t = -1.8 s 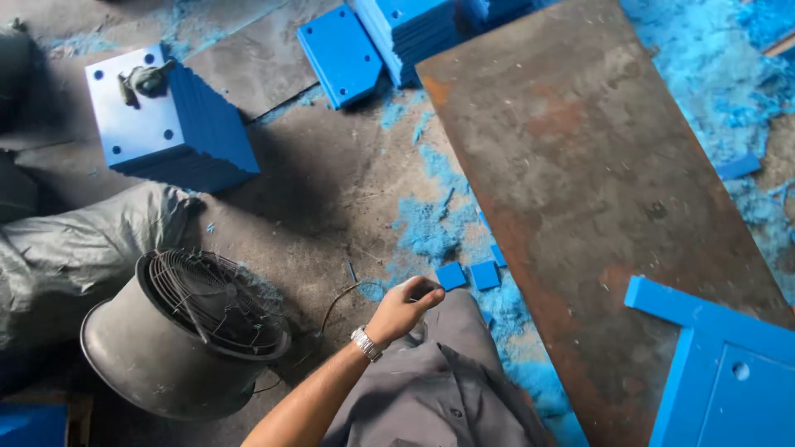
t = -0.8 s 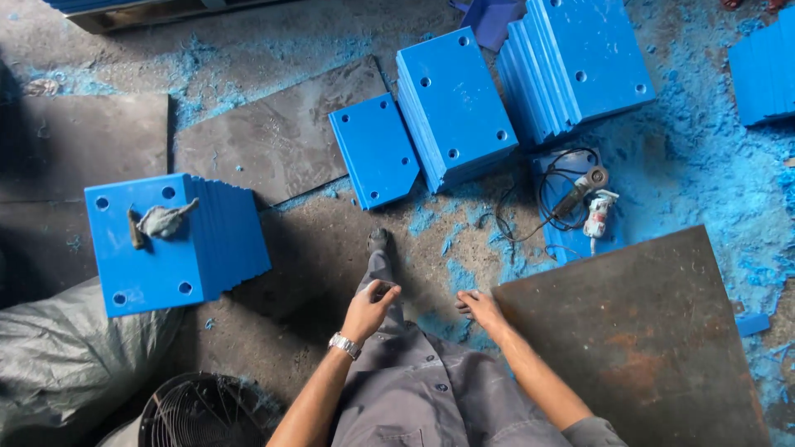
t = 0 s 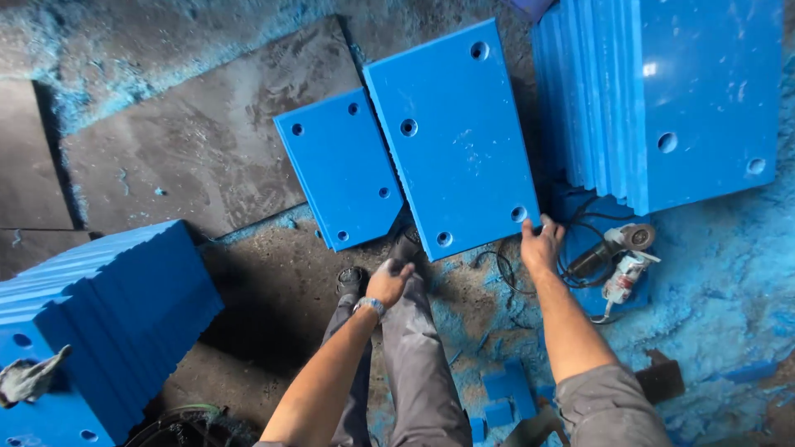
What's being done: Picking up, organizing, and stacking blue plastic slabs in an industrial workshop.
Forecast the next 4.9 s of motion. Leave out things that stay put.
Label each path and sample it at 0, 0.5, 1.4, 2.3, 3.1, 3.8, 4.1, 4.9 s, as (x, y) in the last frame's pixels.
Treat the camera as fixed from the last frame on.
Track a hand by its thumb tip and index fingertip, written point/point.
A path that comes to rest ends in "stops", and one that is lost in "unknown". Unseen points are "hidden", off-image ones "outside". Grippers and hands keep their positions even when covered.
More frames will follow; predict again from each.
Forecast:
bunch of blue plastic slabs with four holes: (453, 139) (447, 156) (457, 200) (453, 195) (367, 314) (386, 376) (408, 381) outside
left hand: (413, 270)/(400, 266) (410, 194)/(388, 190) (379, 229)/(355, 234) (368, 227)/(359, 232) unknown
right hand: (524, 227)/(541, 223) (518, 239)/(523, 241) (546, 155)/(564, 153) (541, 141)/(556, 144) (532, 356)/(505, 343) outside outside outside

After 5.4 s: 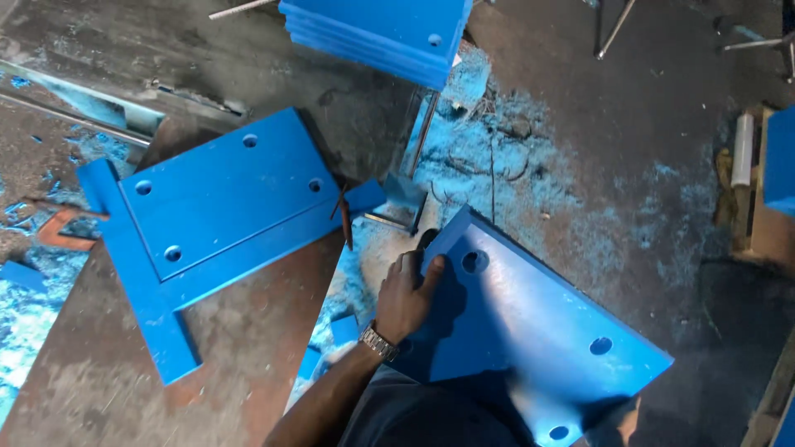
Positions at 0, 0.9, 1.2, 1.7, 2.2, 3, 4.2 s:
bunch of blue plastic slabs with four holes: (522, 335) (497, 162) (437, 108) (390, 55) (376, 50) (376, 50) hidden
left hand: (439, 261)/(419, 257) (404, 30)/(400, 58) outside/(345, 8) outside (419, 28)/(412, 39) (565, 374)/(567, 368) outside
right hand: (634, 408)/(611, 390) (600, 81)/(579, 93) (541, 24)/(526, 56) (482, 5)/(479, 35) (485, 7)/(482, 43) (511, 261)/(509, 260) outside

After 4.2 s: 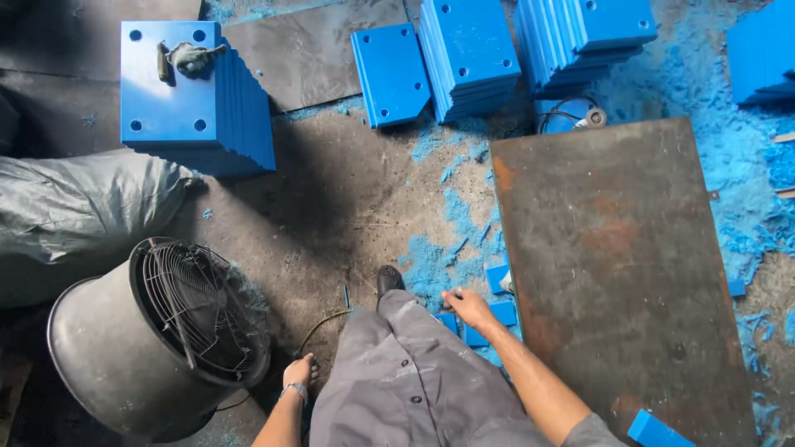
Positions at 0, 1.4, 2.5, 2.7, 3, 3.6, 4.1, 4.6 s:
bunch of blue plastic slabs with four holes: (472, 40) (472, 40) (472, 51) (477, 38) (476, 64) (457, 46) (430, 30) (416, 150)
left hand: (316, 345)/(317, 356) (427, 100)/(420, 110) (454, 54)/(445, 50) (448, 55)/(438, 45) (408, 89)/(390, 101) (364, 32)/(367, 53) outside (446, 54)/(435, 74)
right hand: (444, 294)/(447, 300) (505, 114)/(508, 119) (434, 121)/(431, 136) (474, 102)/(471, 114) (532, 72)/(534, 87) (535, 99)/(522, 113) (530, 107)/(527, 115) (421, 275)/(411, 267)

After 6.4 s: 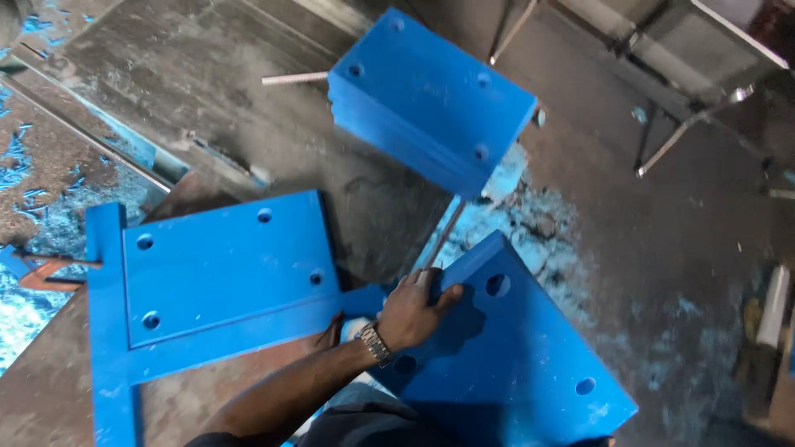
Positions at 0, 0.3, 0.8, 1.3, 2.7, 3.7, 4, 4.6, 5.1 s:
bunch of blue plastic slabs with four holes: (497, 360) (491, 228) (470, 84) (446, 72) hidden hidden hidden hidden hidden
left hand: (457, 288)/(435, 270) (423, 179)/(405, 206) (371, 56)/(363, 93) outside/(368, 10) outside outside outside outside outside
right hand: (587, 419)/(569, 404) (590, 344)/(573, 339) (555, 156)/(543, 176) (545, 115)/(538, 127) outside outside outside outside outside

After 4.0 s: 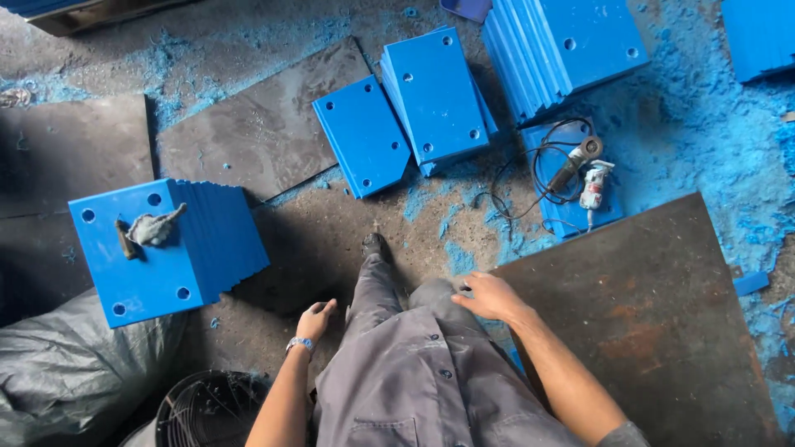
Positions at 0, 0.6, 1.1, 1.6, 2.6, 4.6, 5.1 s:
bunch of blue plastic slabs with four holes: (436, 96) (436, 96) (427, 93) (427, 95) (411, 94) (409, 183) (455, 282)
left hand: (333, 300)/(332, 305) (384, 204)/(380, 212) (416, 166)/(403, 173) (398, 165)/(375, 164) (359, 168)/(348, 190) unknown
right hand: (452, 298)/(462, 281) (480, 216)/(480, 222) (479, 146)/(498, 141) (444, 187)/(459, 198) (438, 118)/(454, 109) (508, 254)/(489, 254) (453, 411)/(443, 393)

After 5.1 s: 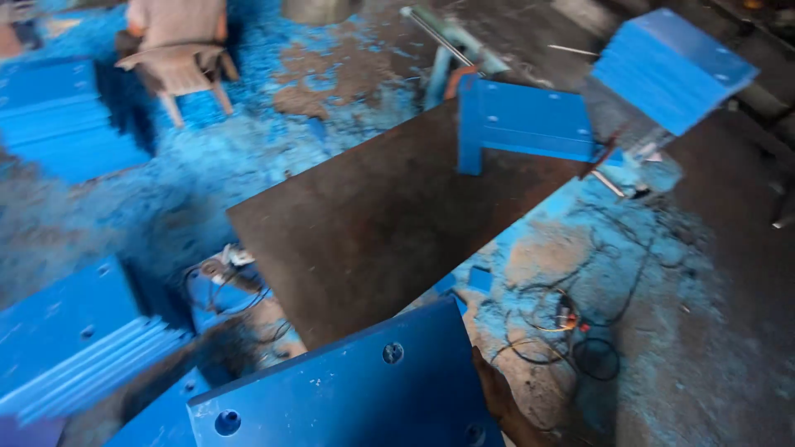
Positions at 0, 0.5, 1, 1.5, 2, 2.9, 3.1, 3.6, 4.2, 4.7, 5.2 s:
bunch of blue plastic slabs with four holes: (354, 397) (483, 325) (552, 214) (641, 119) (663, 108) (640, 64) stops
right hand: (477, 349)/(470, 354) (634, 325)/(603, 326) (669, 206)/(655, 218) unknown

